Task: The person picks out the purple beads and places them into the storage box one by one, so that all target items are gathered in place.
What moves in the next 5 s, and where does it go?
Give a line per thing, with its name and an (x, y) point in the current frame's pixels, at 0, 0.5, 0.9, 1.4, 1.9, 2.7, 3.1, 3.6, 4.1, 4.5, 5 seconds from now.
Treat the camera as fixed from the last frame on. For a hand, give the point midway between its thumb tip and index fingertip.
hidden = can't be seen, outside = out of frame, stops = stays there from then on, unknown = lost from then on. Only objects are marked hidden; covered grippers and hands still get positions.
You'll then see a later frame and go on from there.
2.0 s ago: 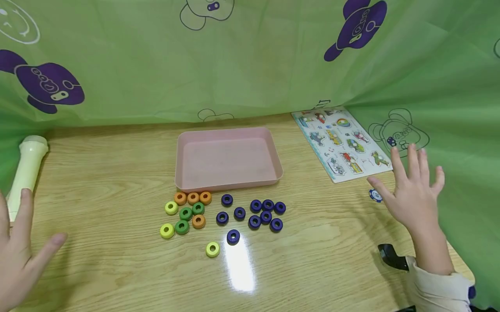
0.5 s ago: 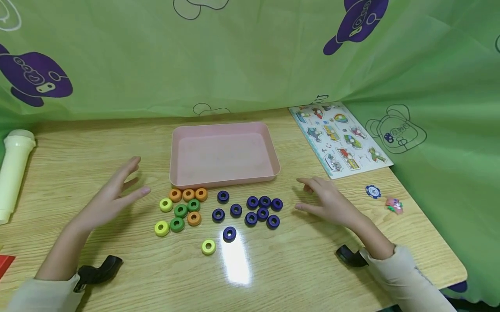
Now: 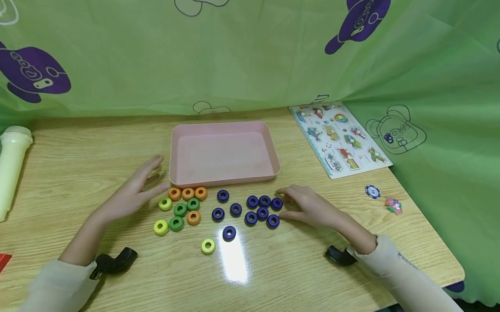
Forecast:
purple ring bead: (277, 204) (277, 204) (276, 203) (277, 203) (276, 203) (279, 199) (275, 191) (258, 181) (233, 177) (214, 173) (207, 166)
left hand: (167, 171) (176, 171) stops
right hand: (283, 205) (279, 205) (278, 205) (279, 207) (279, 207) (282, 204) (278, 197) (261, 185) (236, 181) (217, 179) (210, 171)

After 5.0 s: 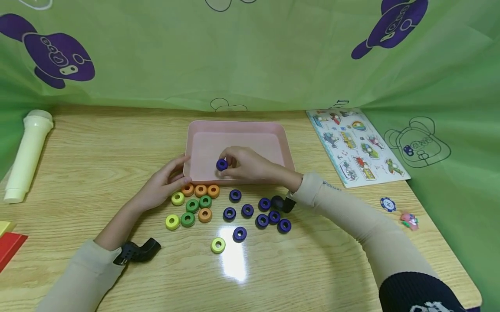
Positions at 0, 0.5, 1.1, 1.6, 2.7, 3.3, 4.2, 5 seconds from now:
purple ring bead: (222, 165) (217, 170) (214, 172) stops
purple ring bead: (277, 203) (277, 203) (277, 203) (277, 203) (277, 203) (277, 203) (279, 200) (264, 179)
right hand: (224, 169) (221, 173) (217, 176) (220, 172) (287, 202) (284, 202) (282, 202) (268, 181)

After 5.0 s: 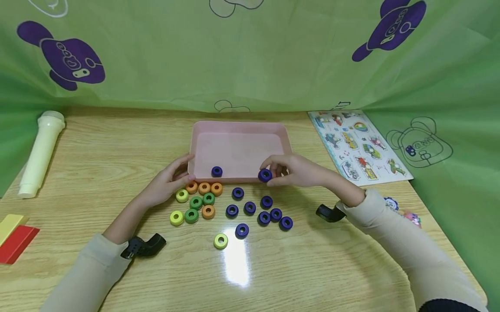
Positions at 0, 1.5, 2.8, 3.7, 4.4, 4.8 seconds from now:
purple ring bead: (265, 175) (251, 166) stops
purple ring bead: (286, 224) (286, 224) (286, 224) (285, 224) (285, 218) (284, 198)
right hand: (269, 178) (255, 169) (293, 193) (291, 226) (290, 223) (289, 202)

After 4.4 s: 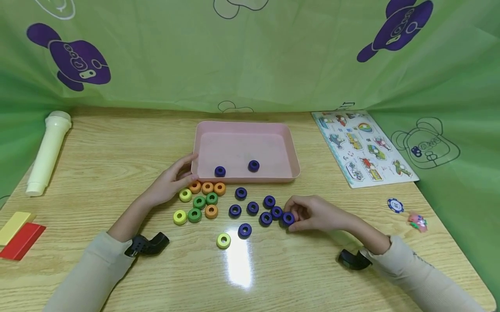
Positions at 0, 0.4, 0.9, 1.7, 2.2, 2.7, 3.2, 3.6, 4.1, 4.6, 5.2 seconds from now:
purple ring bead: (287, 218) (286, 198) (274, 166) (259, 153) stops
right hand: (293, 223) (292, 203) (281, 169) (264, 156) (263, 155) (264, 154) (283, 163) (290, 191) (287, 208) (283, 214) (285, 215)

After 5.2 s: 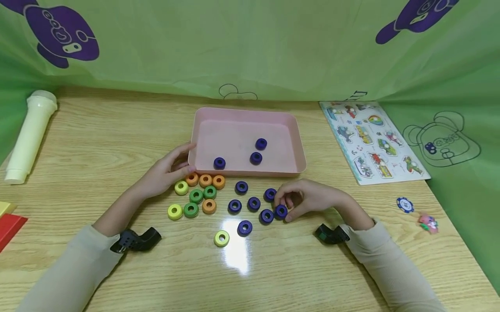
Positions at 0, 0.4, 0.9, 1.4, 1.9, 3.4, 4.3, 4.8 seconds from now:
purple ring bead: (280, 211) (289, 203) (287, 154) (271, 154) (266, 159) stops
right hand: (287, 214) (295, 204) (295, 157) (276, 158) (272, 162) (277, 199) stops

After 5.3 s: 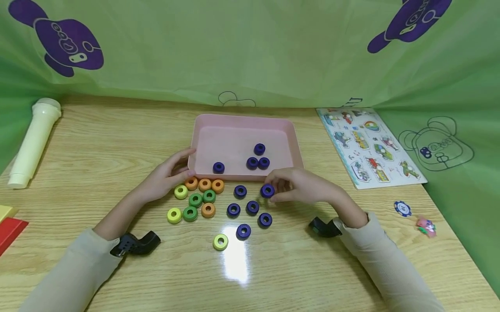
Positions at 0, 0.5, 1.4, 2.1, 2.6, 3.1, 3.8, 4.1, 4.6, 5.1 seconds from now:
purple ring bead: (267, 191) (253, 161) (233, 154) stops
right hand: (273, 195) (259, 166) (238, 158) (238, 160) (253, 158) (261, 192) (259, 201) (259, 206) (256, 209) (253, 213)

